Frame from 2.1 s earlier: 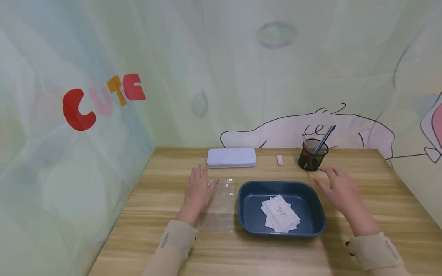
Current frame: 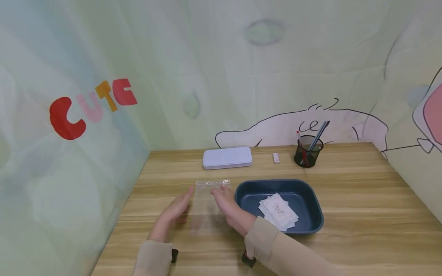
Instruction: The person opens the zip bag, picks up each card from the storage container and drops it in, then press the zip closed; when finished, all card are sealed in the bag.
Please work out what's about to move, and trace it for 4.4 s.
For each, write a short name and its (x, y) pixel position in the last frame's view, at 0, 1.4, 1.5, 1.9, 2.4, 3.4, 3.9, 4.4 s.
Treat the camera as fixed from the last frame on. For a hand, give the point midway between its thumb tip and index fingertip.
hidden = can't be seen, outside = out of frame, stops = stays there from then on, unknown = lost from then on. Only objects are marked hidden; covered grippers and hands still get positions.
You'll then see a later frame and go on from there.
clear plastic zip bag: (210, 206) (203, 208) (203, 208) (202, 209) (202, 208) (193, 196) (206, 194) (235, 193)
left hand: (184, 192) (177, 199) (176, 199) (177, 199) (182, 198) (171, 185) (184, 184) (213, 182)
right hand: (208, 187) (204, 192) (204, 193) (205, 195) (205, 195) (205, 183) (218, 181) (248, 182)

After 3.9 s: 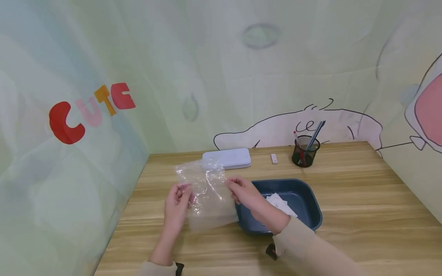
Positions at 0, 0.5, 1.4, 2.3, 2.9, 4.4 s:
clear plastic zip bag: (207, 195) (235, 193) (258, 194) (250, 181) (257, 181) (255, 196)
left hand: (184, 185) (212, 183) (238, 177) (230, 171) (253, 185) (247, 199)
right hand: (218, 182) (248, 182) (271, 174) (263, 182) (256, 187) (251, 202)

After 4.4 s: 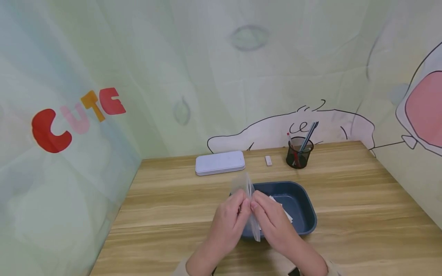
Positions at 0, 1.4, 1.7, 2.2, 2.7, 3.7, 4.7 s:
clear plastic zip bag: (247, 201) (230, 200) (226, 205) (221, 211) (221, 210) (199, 211) (199, 212)
left hand: (239, 205) (251, 213) (252, 209) (248, 211) (244, 209) (215, 204) (215, 207)
right hand: (243, 207) (240, 200) (238, 203) (233, 208) (236, 206) (273, 214) (267, 206)

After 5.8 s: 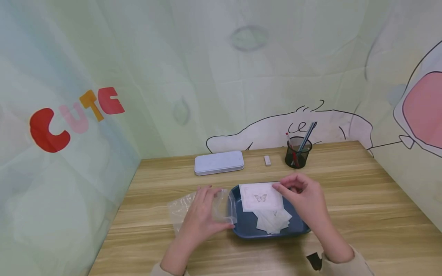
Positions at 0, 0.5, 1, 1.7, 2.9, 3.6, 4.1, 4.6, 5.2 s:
clear plastic zip bag: (202, 212) (205, 212) (208, 212) (212, 212) (208, 214) (202, 211) (197, 210) stops
white butterfly card: (260, 197) (255, 201) (248, 204) (236, 211) (227, 212) (217, 212) (213, 211) stops
white butterfly card: (274, 214) (274, 214) (274, 214) (274, 214) (274, 214) (274, 214) (274, 214) (270, 213) (269, 206)
left hand: (219, 206) (224, 208) (228, 207) (232, 208) (231, 207) (221, 203) (215, 202) stops
right hand: (268, 184) (262, 185) (254, 187) (236, 196) (225, 208) (258, 195) (275, 216) (273, 216) (271, 204)

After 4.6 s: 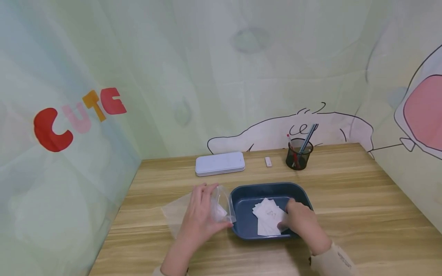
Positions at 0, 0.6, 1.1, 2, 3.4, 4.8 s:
clear plastic zip bag: (198, 211) (198, 211) (199, 211) (205, 210) (211, 211) (206, 211)
white butterfly card: (215, 212) (215, 212) (215, 212) (222, 212) (194, 219) (187, 220)
white butterfly card: (272, 214) (271, 206) (272, 188) (264, 193) (240, 208) (224, 210)
left hand: (217, 204) (216, 204) (216, 203) (223, 204) (230, 206) (223, 205)
right hand: (274, 217) (272, 206) (276, 189) (265, 185) (237, 200) (263, 200)

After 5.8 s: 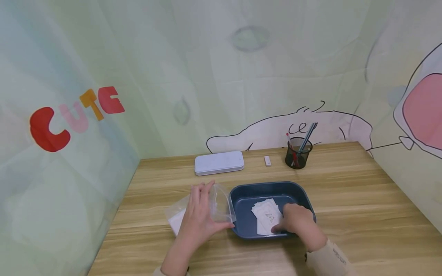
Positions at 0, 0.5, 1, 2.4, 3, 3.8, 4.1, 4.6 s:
clear plastic zip bag: (200, 210) (200, 210) (201, 210) (204, 208) (210, 209) (215, 212) (218, 213) (202, 209)
white butterfly card: (269, 217) (268, 213) (267, 205) (251, 198) (241, 205) (234, 213) (234, 216) (217, 211)
left hand: (215, 203) (215, 202) (216, 202) (220, 203) (226, 204) (231, 207) (234, 209) (217, 202)
right hand: (270, 222) (270, 208) (269, 195) (254, 186) (243, 192) (228, 201) (227, 205) (257, 192)

